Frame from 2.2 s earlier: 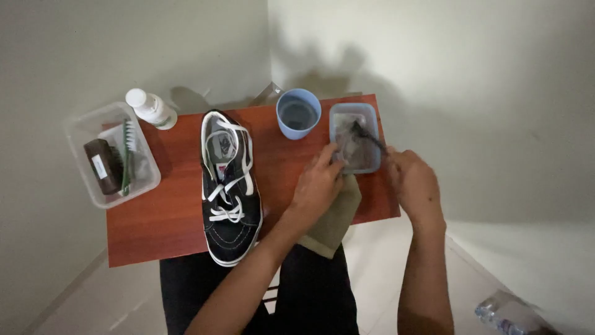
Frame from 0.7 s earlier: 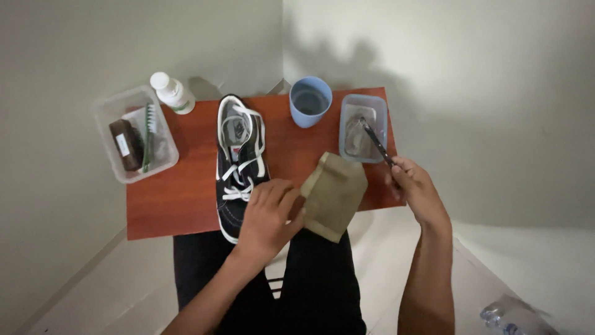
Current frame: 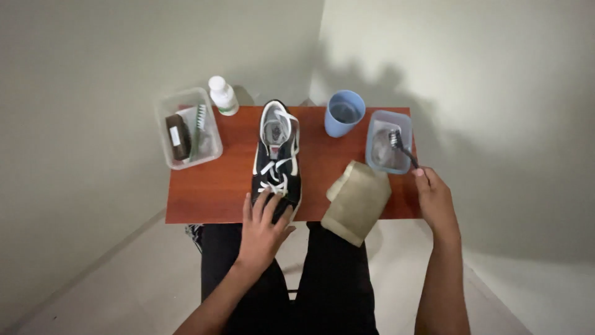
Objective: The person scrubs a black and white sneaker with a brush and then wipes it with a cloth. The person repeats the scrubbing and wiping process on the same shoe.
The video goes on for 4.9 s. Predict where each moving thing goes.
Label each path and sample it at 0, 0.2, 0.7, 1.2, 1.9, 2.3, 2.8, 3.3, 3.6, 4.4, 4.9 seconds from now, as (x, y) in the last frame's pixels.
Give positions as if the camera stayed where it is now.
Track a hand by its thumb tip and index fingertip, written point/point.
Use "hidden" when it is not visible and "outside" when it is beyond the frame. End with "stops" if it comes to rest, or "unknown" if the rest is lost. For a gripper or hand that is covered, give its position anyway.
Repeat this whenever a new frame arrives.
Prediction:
black and white sneaker: (277, 160) (276, 161) (268, 164) (260, 160) (264, 156) (264, 156) (272, 154) (270, 154) (264, 156) (275, 156) (268, 155)
black toothbrush: (409, 155) (408, 158) (323, 197) (292, 180) (284, 193) (305, 170) (289, 185) (284, 181) (301, 161) (286, 198) (298, 171)
left hand: (292, 225)/(291, 206) (281, 220)/(282, 206) (259, 219)/(242, 200) (250, 214)/(230, 196) (254, 209)/(234, 192) (261, 206)/(236, 185) (265, 203)/(246, 181) (264, 205)/(247, 184) (263, 206)/(248, 187) (264, 205)/(250, 186) (260, 203)/(247, 188)
right hand: (421, 168)/(411, 170) (416, 175)/(409, 173) (333, 202)/(329, 196) (289, 180)/(316, 187) (268, 188)/(298, 198) (285, 168)/(307, 180) (267, 177)/(297, 189) (271, 175)/(292, 184) (282, 155)/(301, 166) (273, 186)/(292, 202) (288, 168)/(293, 186)

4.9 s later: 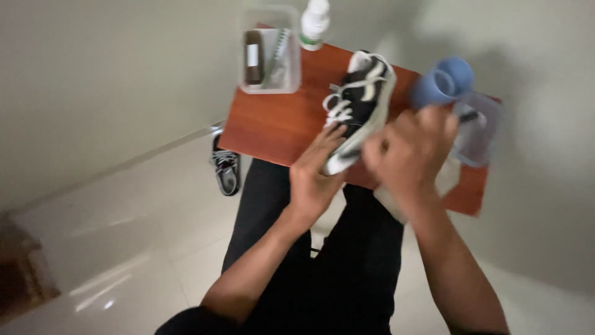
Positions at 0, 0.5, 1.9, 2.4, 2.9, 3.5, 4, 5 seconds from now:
black and white sneaker: (361, 110) (349, 113) (354, 113) (361, 113) (364, 113) (352, 111) stops
black toothbrush: (407, 136) (405, 120) (398, 128) (390, 129) (390, 138) (400, 125) (404, 132) (397, 134)
left hand: (350, 159)/(347, 139) (345, 162)/(332, 142) (342, 164)/(334, 142) (345, 163)/(340, 145) (349, 164)/(344, 146) (340, 163)/(331, 141) (347, 163)/(335, 140) (341, 166)/(328, 144)
right hand: (396, 130)/(395, 150) (395, 111)/(396, 127) (388, 121)/(393, 142) (379, 124)/(379, 139) (376, 137)/(374, 146) (395, 120)/(392, 138) (397, 125)/(397, 145) (392, 123)/(393, 146)

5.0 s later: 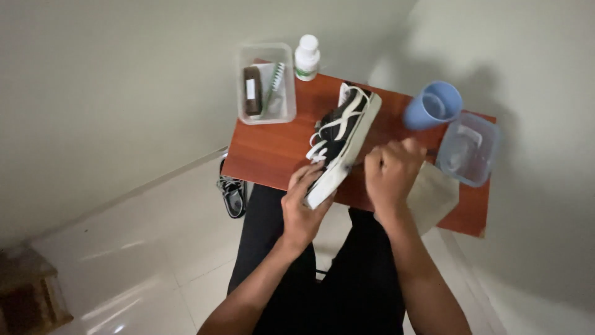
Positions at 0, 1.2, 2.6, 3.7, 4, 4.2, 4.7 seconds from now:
black toothbrush: (389, 158) (388, 161) (378, 163) (365, 170) (375, 157) (364, 161) (371, 155)
left hand: (336, 191)/(322, 171) (333, 194)/(329, 176) (330, 192)/(319, 176) (328, 192)/(314, 175) (325, 189)/(311, 175) (323, 188)/(308, 176) (331, 197)/(317, 184)
right hand: (383, 149)/(385, 170) (374, 152)/(380, 167) (376, 156)/(377, 177) (354, 170)/(355, 187) (366, 149)/(368, 165) (351, 155)/(355, 171) (349, 156)/(355, 165)

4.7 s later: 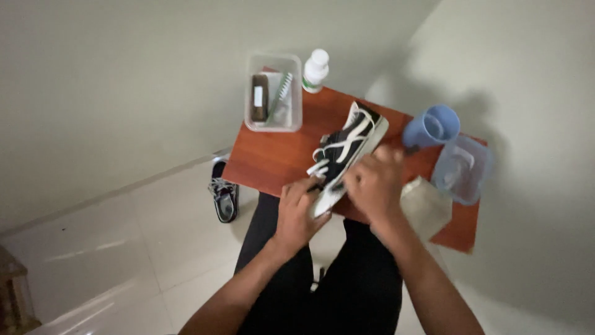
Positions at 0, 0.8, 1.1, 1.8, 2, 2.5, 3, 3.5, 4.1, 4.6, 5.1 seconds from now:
black toothbrush: (374, 168) (382, 168) (379, 173) (373, 182) (380, 176) (383, 170) (377, 173) (379, 178) (361, 196) (372, 207) (374, 211)
right hand: (353, 168)/(358, 177) (371, 163)/(370, 178) (370, 165)/(372, 186) (362, 177)/(361, 190) (364, 170)/(365, 185) (367, 170)/(371, 183) (367, 166)/(371, 187) (371, 170)/(373, 192) (347, 190)/(347, 212) (353, 201)/(352, 214) (352, 198)/(355, 214)

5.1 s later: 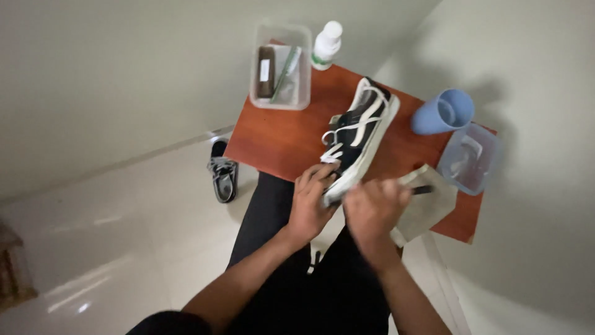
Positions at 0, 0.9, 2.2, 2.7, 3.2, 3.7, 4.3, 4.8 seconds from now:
black toothbrush: (381, 196) (386, 198) (401, 188) (403, 171) (380, 190) (361, 194) (378, 190) (374, 202)
right hand: (359, 183)/(361, 199) (366, 180)/(368, 200) (383, 172)/(380, 191) (387, 162)/(387, 178) (361, 178)/(363, 194) (339, 183)/(344, 203) (352, 179)/(356, 199) (355, 187)/(355, 211)

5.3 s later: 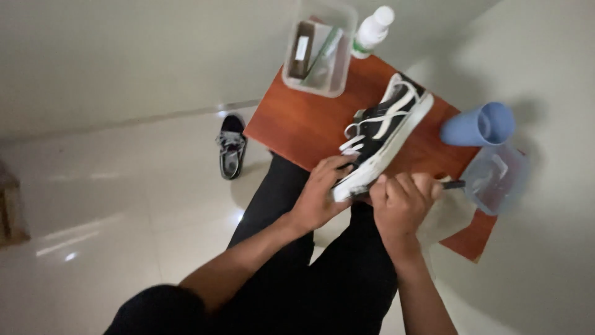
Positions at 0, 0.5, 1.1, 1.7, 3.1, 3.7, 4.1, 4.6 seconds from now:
black toothbrush: (409, 190) (410, 166) (426, 167) (424, 171) (426, 176) (401, 198) (420, 196) (428, 194)
right hand: (389, 172)/(387, 201) (389, 153)/(392, 182) (409, 147)/(406, 173) (418, 152)/(412, 179) (403, 159)/(404, 184) (378, 183)/(376, 207) (403, 177)/(399, 201) (418, 175)/(410, 201)

